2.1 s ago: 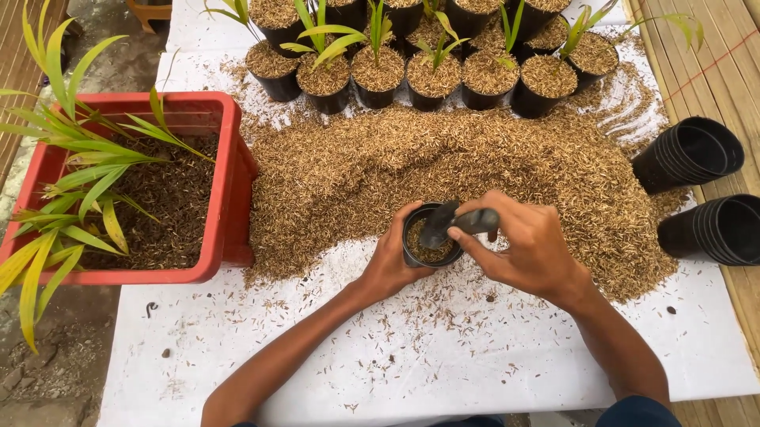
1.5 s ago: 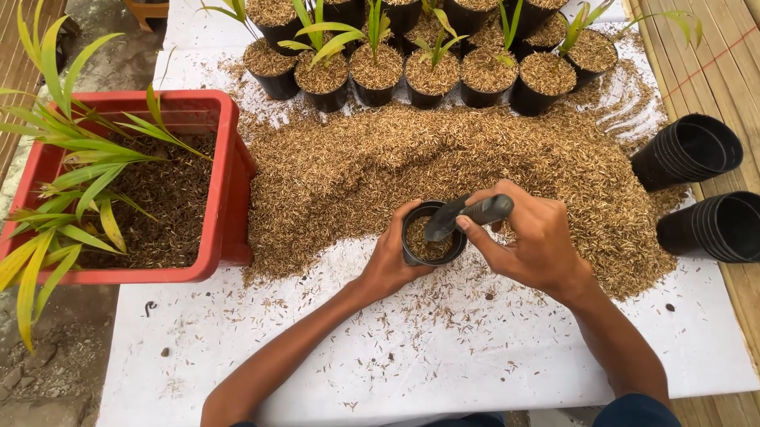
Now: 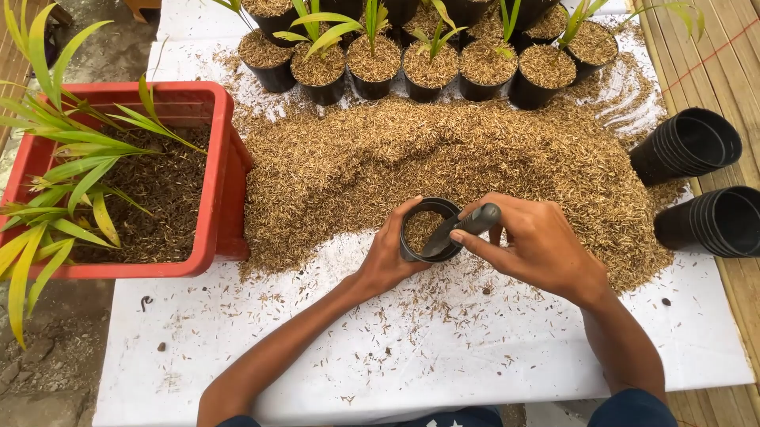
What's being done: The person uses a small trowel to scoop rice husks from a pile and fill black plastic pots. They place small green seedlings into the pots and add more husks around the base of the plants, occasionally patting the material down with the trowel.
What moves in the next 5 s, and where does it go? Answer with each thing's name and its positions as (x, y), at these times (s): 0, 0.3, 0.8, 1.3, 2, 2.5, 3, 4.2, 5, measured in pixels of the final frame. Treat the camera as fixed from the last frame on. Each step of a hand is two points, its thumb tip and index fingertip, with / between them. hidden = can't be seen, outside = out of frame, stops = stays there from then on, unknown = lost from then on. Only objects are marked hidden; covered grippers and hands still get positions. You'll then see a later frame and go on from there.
small dark garden trowel: (458, 229) (454, 228) (453, 225) (459, 221) (455, 229) (458, 229) (463, 223) (407, 281) (505, 214)
black plastic pot: (430, 231) (429, 232) (429, 230) (430, 230) (429, 230) (429, 231) (430, 232) (302, 162) (418, 235)
left hand: (438, 259)/(423, 197) (437, 260)/(422, 197) (438, 258)/(420, 195) (438, 258)/(421, 195) (437, 260)/(421, 196) (437, 260)/(419, 195) (434, 263)/(418, 198) (346, 176)/(258, 156) (430, 268)/(406, 200)
right hand: (460, 239)/(464, 225) (453, 235)/(460, 225) (451, 231)/(459, 221) (459, 225)/(464, 216) (455, 236)/(462, 225) (459, 232)/(464, 224) (464, 228)/(468, 214) (437, 287)/(428, 276) (532, 241)/(533, 221)

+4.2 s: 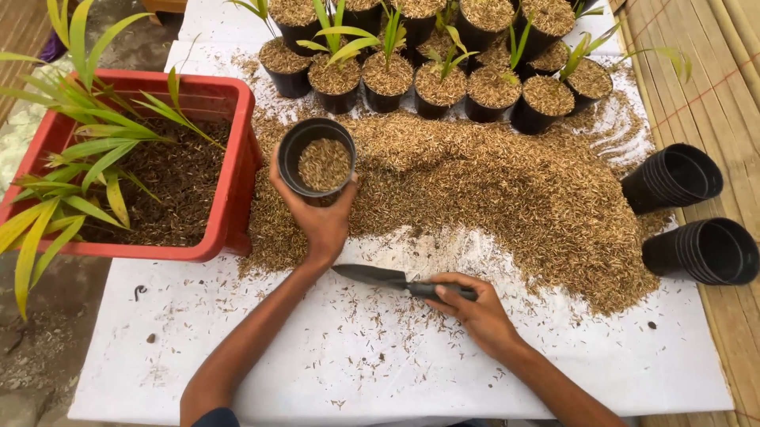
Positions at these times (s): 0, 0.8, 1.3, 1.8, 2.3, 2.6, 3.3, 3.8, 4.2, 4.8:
small dark garden trowel: (406, 285) (504, 226) (511, 229) (480, 219) (456, 200) (463, 207) (469, 205) (471, 199) (523, 184) (538, 250)
black plastic pot: (317, 159) (421, 239) (428, 226) stops
left hand: (358, 175)/(276, 149) (431, 272)/(412, 205) (441, 261)/(409, 188) (441, 258)/(418, 193) (429, 258)/(418, 193) (429, 259)/(415, 196) (441, 265)/(409, 200) (426, 254)/(413, 195) (438, 263)/(409, 195) (441, 262)/(413, 198)
right hand: (435, 293)/(427, 282) (529, 253)/(531, 234) (545, 247)/(543, 226) (516, 229)/(506, 206) (467, 211)/(455, 189) (478, 224)/(460, 203) (484, 223)/(474, 201) (482, 205)/(477, 191) (541, 183)/(543, 169) (573, 248)/(576, 250)

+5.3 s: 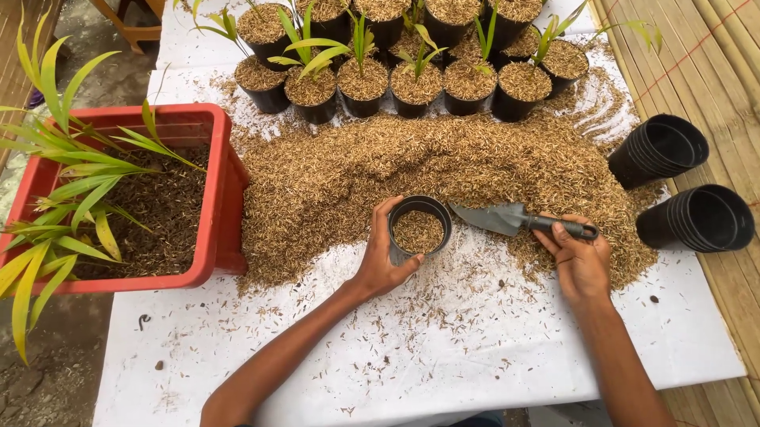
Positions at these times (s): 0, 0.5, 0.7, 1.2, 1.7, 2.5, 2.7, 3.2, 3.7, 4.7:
small dark garden trowel: (522, 221) (525, 213) (517, 212) (466, 206) (433, 205) (449, 189) (462, 184) (568, 197) (486, 252) (499, 220)
black plastic pot: (419, 230) (418, 232) (418, 233) (416, 233) (417, 231) (416, 231) (415, 231) (416, 229) (384, 222) (408, 229)
left hand: (421, 260)/(402, 199) (431, 261)/(398, 200) (420, 259)/(401, 197) (432, 269)/(401, 207) (425, 262)/(400, 201) (424, 262)/(394, 206) (429, 262)/(393, 205) (432, 261)/(393, 198) (406, 247)/(354, 209) (420, 258)/(391, 199)
right hand: (558, 228)/(566, 222) (560, 222)/(571, 215) (556, 217)/(564, 209) (496, 203)/(496, 189) (446, 219)/(432, 201) (454, 200)/(451, 177) (466, 188)/(469, 169) (581, 176)/(582, 177) (513, 262)/(512, 250) (531, 226)/(527, 213)

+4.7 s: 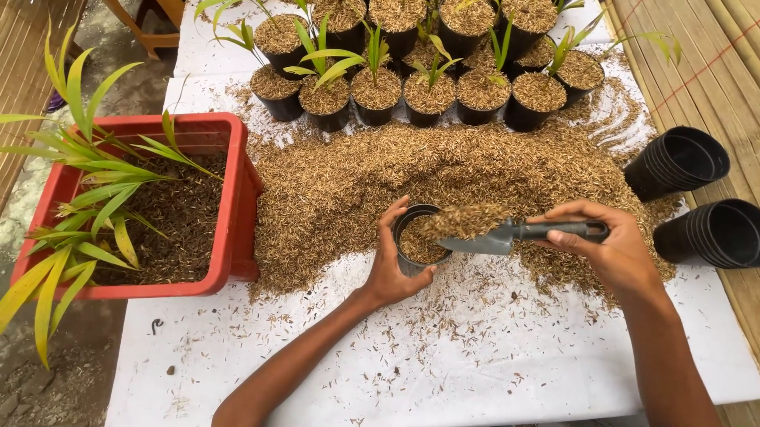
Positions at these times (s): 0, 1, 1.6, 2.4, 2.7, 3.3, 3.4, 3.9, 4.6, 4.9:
small dark garden trowel: (515, 232) (446, 209) (452, 211) (459, 213) (457, 210) (458, 211) (457, 210) (467, 215) (459, 222) (449, 221)
left hand: (435, 269)/(406, 209) (446, 265)/(421, 227) (448, 264)/(422, 232) (446, 266)/(425, 246) (446, 267)/(423, 243) (442, 268)/(412, 211) (442, 268)/(412, 209) (438, 266)/(411, 209) (412, 266)/(412, 209) (405, 257)/(404, 212)
right hand: (549, 239)/(544, 226) (446, 211)/(449, 199) (454, 215)/(455, 205) (464, 219)/(465, 208) (464, 214)/(463, 202) (467, 215)/(458, 199) (467, 216)/(458, 204) (477, 214)/(464, 199) (471, 220)/(454, 210) (461, 224)/(442, 216)

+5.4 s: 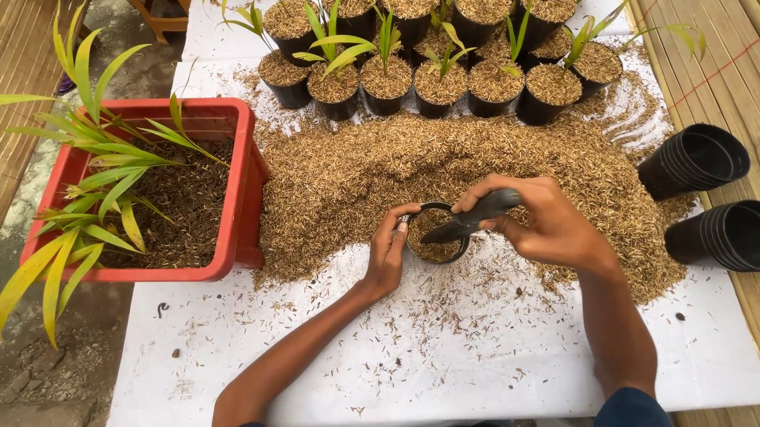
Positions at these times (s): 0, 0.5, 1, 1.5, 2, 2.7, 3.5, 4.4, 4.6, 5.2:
small dark garden trowel: (468, 219) (479, 222) (474, 224) (571, 180) (565, 244) (538, 269) (532, 275) stops
small green seedling: (185, 139) (185, 139) (185, 139) (185, 139) (185, 139) (185, 139) (180, 132) (370, 147) (441, 193) (447, 207)
left hand: (403, 229)/(419, 210) (420, 257)/(426, 203) (412, 258)/(422, 200) (412, 250)/(420, 206) (417, 246)/(416, 209) (280, 250)/(279, 231) (218, 192)/(199, 151) (357, 187)/(367, 175) (425, 221)/(433, 220) (430, 224)/(435, 222)
right hand: (478, 223)/(459, 211) (488, 224)/(470, 214) (488, 230)/(467, 225) (599, 187)/(614, 158) (594, 236)/(607, 240) (566, 277)/(564, 263) (563, 287)/(558, 267) (559, 289)/(552, 258) (556, 294)/(548, 260) (554, 301)/(541, 261)

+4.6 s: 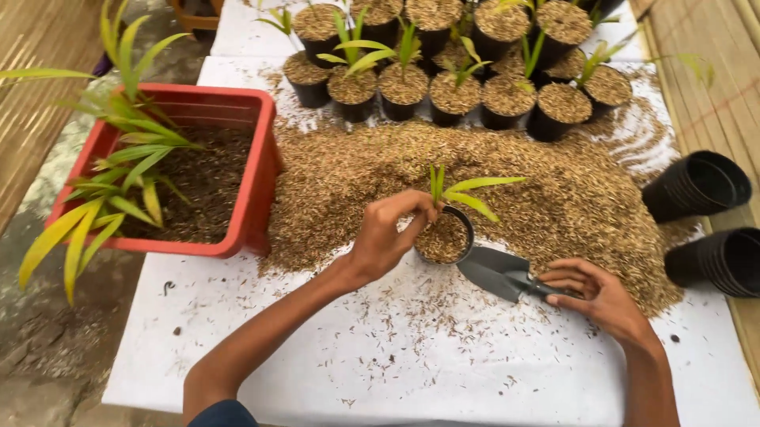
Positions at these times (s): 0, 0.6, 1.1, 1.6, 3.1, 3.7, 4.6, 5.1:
small dark garden trowel: (525, 282) (528, 285) (531, 288) (552, 271) (535, 275) (541, 244) (516, 235) (537, 253)
small green seedling: (446, 193) (452, 210) (452, 226) (459, 222) stops
left hand: (429, 218)/(437, 217) (434, 224)/(439, 223) (437, 234)/(438, 228) (443, 237)/(443, 228) (439, 240)/(441, 233) (432, 238)/(438, 236) (437, 239)/(433, 244) (437, 242)/(434, 238)
right hand: (551, 303)/(546, 270) (549, 310)/(540, 271) (556, 305)/(541, 277) (572, 294)/(563, 269) (556, 296)/(547, 272) (559, 265)/(559, 244) (537, 261)/(532, 238) (556, 277)/(554, 250)

